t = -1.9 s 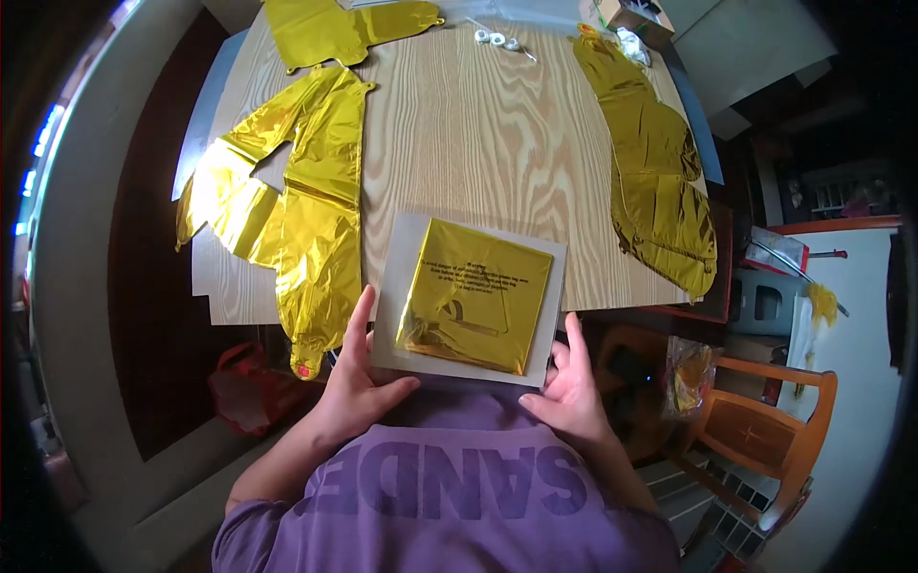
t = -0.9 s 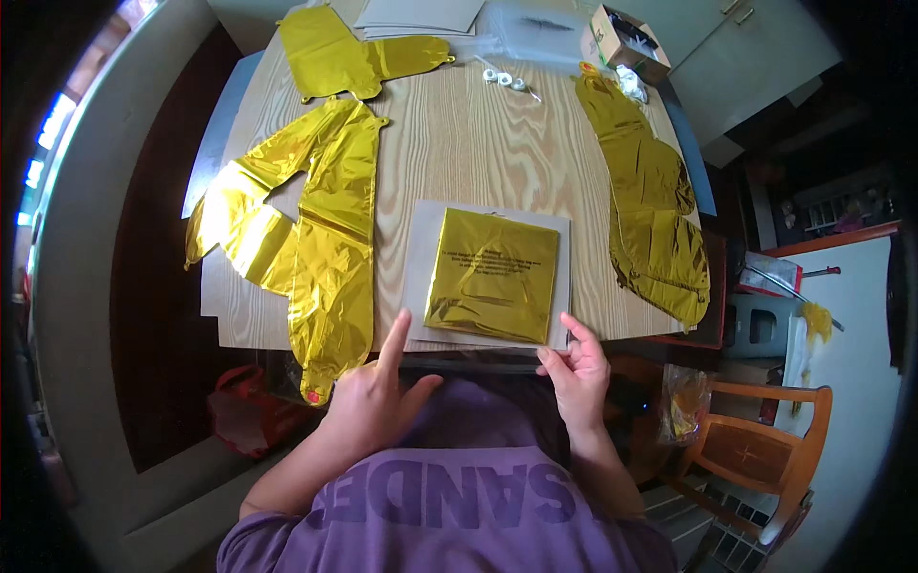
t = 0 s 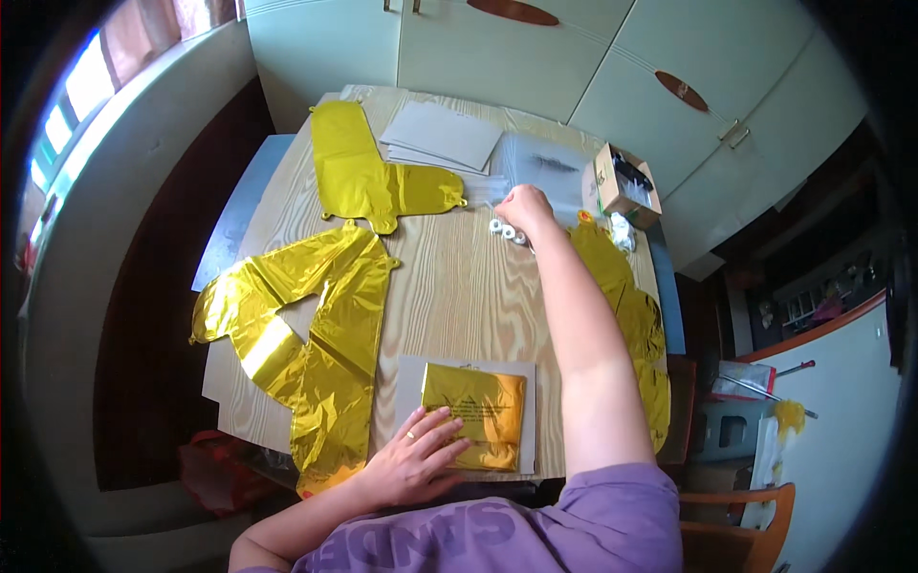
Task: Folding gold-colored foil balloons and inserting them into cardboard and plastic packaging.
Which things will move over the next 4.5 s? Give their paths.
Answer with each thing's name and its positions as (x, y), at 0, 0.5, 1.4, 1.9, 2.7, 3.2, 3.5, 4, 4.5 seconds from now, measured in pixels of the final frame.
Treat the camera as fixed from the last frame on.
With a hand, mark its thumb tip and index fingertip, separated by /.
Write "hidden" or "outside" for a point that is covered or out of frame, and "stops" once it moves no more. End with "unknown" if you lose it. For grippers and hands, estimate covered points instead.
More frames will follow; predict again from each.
thin clear plastic straw: (495, 203) (499, 270) (504, 463) (531, 431) stops
left hand: (459, 480)/(469, 440) (451, 477)/(447, 461) (451, 464)/(450, 454) (450, 468)/(453, 453) (475, 463)/(502, 456) (469, 460)/(499, 456) (471, 461)/(500, 456) (474, 464)/(500, 456) (435, 492)/(446, 483)
right hand: (498, 209)/(508, 210) (541, 366)/(540, 352) (506, 476)/(505, 475) (513, 465)/(525, 441) (532, 477)/(540, 473) (532, 477)/(540, 473) (537, 483)/(545, 481) (504, 518)/(511, 516) (507, 470)/(514, 468)

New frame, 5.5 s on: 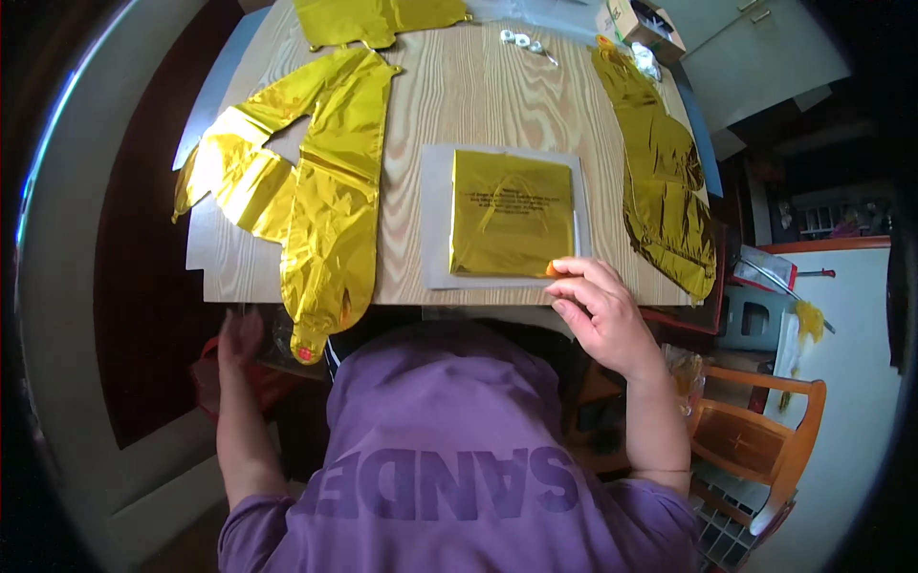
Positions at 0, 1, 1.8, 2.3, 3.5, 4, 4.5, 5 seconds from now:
clear packet with folded gold balloons and cardboard: (506, 218) (504, 217) (511, 221) (515, 232) (588, 231) (730, 357) hidden hidden
thin clear plastic straw: (579, 236) (579, 236) (579, 236) (584, 266) hidden hidden hidden hidden
left hand: (243, 318)/(252, 323) (246, 328)/(254, 326) (431, 323)/(452, 280) (424, 282)/(417, 254) (496, 263)/(464, 139) (533, 373)/(567, 322) (504, 375)/(527, 344) (475, 359)/(494, 328)
right hand: (558, 304)/(560, 292) (623, 306)/(622, 298) (567, 303)/(562, 281) (576, 281)/(592, 258) (642, 249)/(629, 231) (744, 351)/(737, 344) (665, 295)/(663, 293) (674, 279)/(673, 274)

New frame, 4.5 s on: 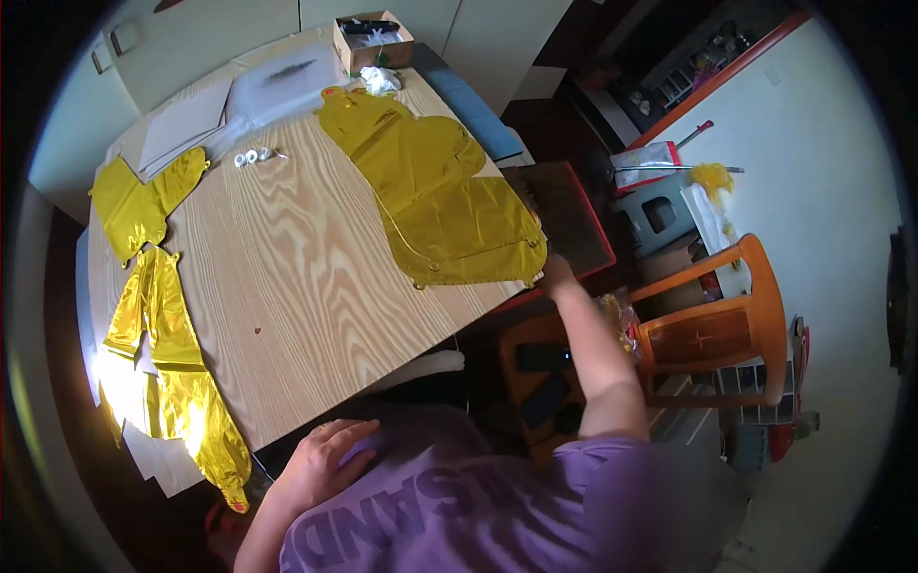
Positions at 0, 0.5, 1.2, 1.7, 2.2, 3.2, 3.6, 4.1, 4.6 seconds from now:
gold foil letter A balloon: (165, 372) (165, 372) (163, 382) (163, 386) (164, 386) (178, 379) (189, 377) (174, 372) (179, 367)
left hand: (373, 457)/(374, 424) (332, 461)/(331, 432) (235, 449)/(215, 424) (242, 490)/(229, 474) (235, 471)/(226, 471) (155, 410)/(139, 394) (188, 370)/(176, 348) (154, 344)/(145, 346) (109, 331)/(116, 331)
right hand: (536, 270)/(534, 268) (538, 248)/(536, 243) (294, 389)/(276, 386) (248, 418)/(231, 408) (241, 420)/(226, 406) (253, 449)/(244, 440) (228, 403)/(196, 356) (190, 343)/(177, 295) (197, 349)/(180, 286)

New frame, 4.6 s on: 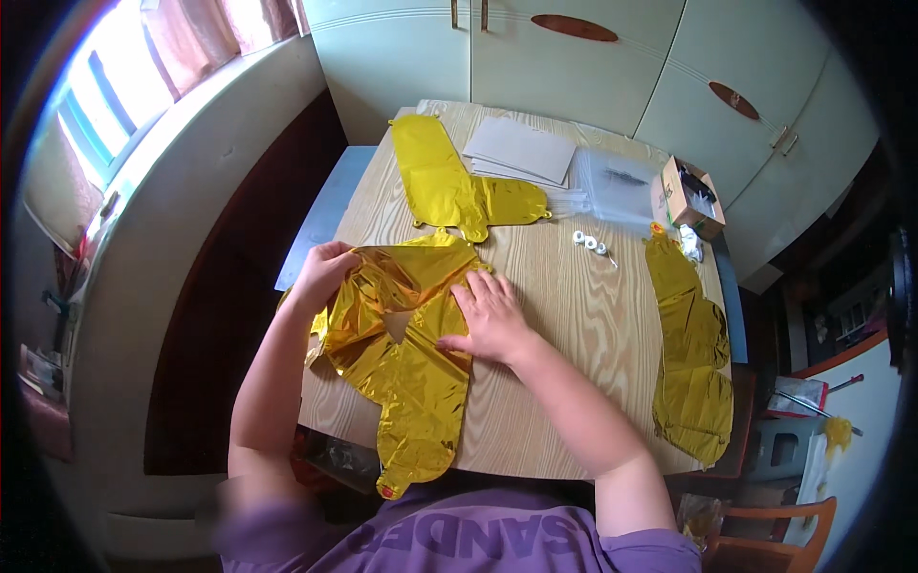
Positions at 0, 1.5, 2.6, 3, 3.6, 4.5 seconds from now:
gold foil letter A balloon: (397, 337) (252, 305) (561, 368) (564, 379) (572, 386) (572, 386)
gold foil letter B balloon: (691, 347) (691, 347) (688, 349) (682, 344) (678, 344) (723, 357)
left hand: (358, 256)/(361, 260) (327, 343)/(330, 323) (545, 380)/(558, 331) (569, 372)/(574, 337) (652, 318)/(650, 289) (677, 344)/(676, 287)
right hand: (441, 345)/(458, 284) (466, 315)/(485, 272) (666, 315)/(669, 314) (655, 300)/(669, 295) (668, 290)/(671, 295) (766, 362)/(764, 355)

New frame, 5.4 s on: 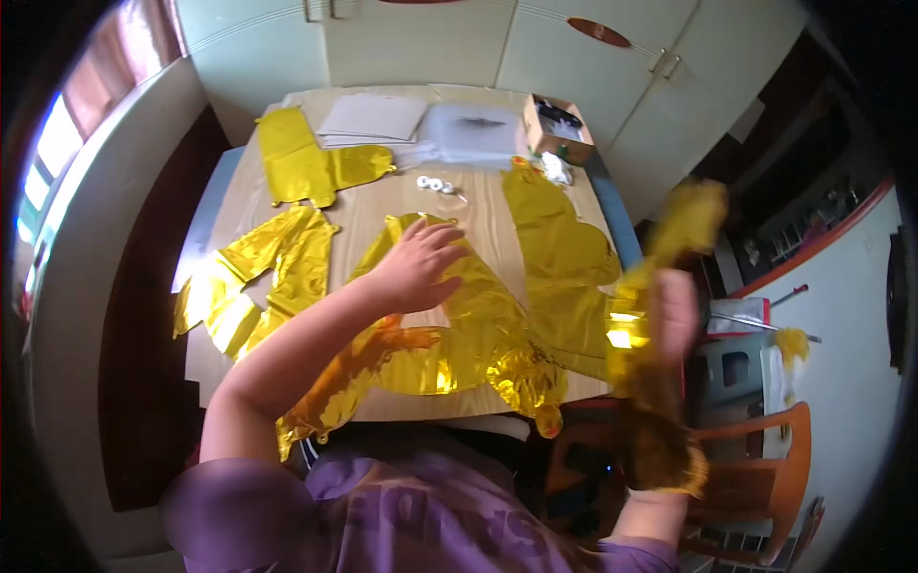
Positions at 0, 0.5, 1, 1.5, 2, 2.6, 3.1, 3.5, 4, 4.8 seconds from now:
gold foil letter A balloon: (438, 329) (350, 376) (337, 376) stops
gold foil letter B balloon: (653, 337) (435, 320) (434, 303) (441, 316) (442, 310) (442, 312) (434, 311) stops
left hand: (458, 284)/(466, 250) (362, 335)/(360, 290) (389, 327)/(391, 287) (399, 321)/(403, 269) (396, 298)/(394, 251) (336, 214)/(337, 207) (333, 185)/(329, 185) (339, 205)/(345, 198) (338, 186)/(326, 191) (318, 158)/(311, 160)
right hand: (644, 290)/(639, 296) (381, 260)/(391, 259) (465, 193)/(457, 184) (442, 271)/(445, 238) (438, 266)/(456, 233) (427, 259)/(451, 233) (357, 193)/(358, 182) (363, 194)/(365, 184) (355, 194)/(361, 187) (334, 209)/(334, 204)

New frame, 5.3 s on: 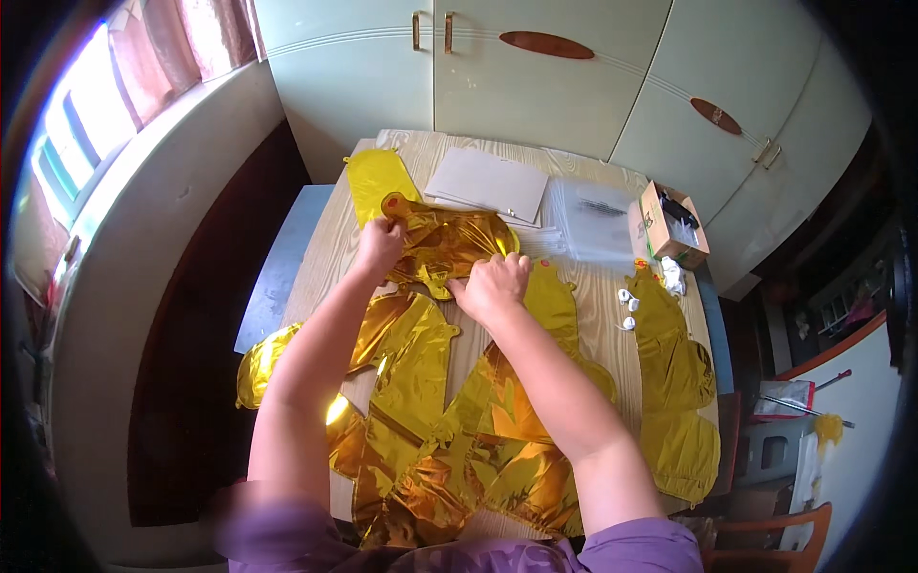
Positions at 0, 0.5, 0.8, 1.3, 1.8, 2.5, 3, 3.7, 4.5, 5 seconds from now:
gold foil letter B balloon: (531, 408) (531, 408) (531, 408) (531, 408) (551, 428) (545, 494) (545, 494) (545, 494) hidden hidden
gold foil letter L balloon: (430, 236) (394, 185) (243, 152) (414, 276) (618, 331) (553, 499) (558, 498) (562, 476) (543, 488) (543, 485)
left hand: (406, 226)/(403, 228) (367, 179)/(369, 186) (192, 142)/(194, 155) (374, 272)/(377, 250) (503, 508)/(520, 464) (481, 474)/(494, 438) (503, 451)/(524, 421) (489, 451)/(499, 396) (475, 422)/(493, 387) (487, 447)/(505, 418)
right hand: (454, 285)/(485, 280) (436, 289)/(449, 251) (422, 288)/(435, 247) (421, 266)/(430, 198) (690, 332)/(683, 322) (583, 531)/(581, 518) (579, 529)/(583, 518) (591, 507)/(594, 492) (567, 530)/(565, 517) (557, 535)/(558, 519)

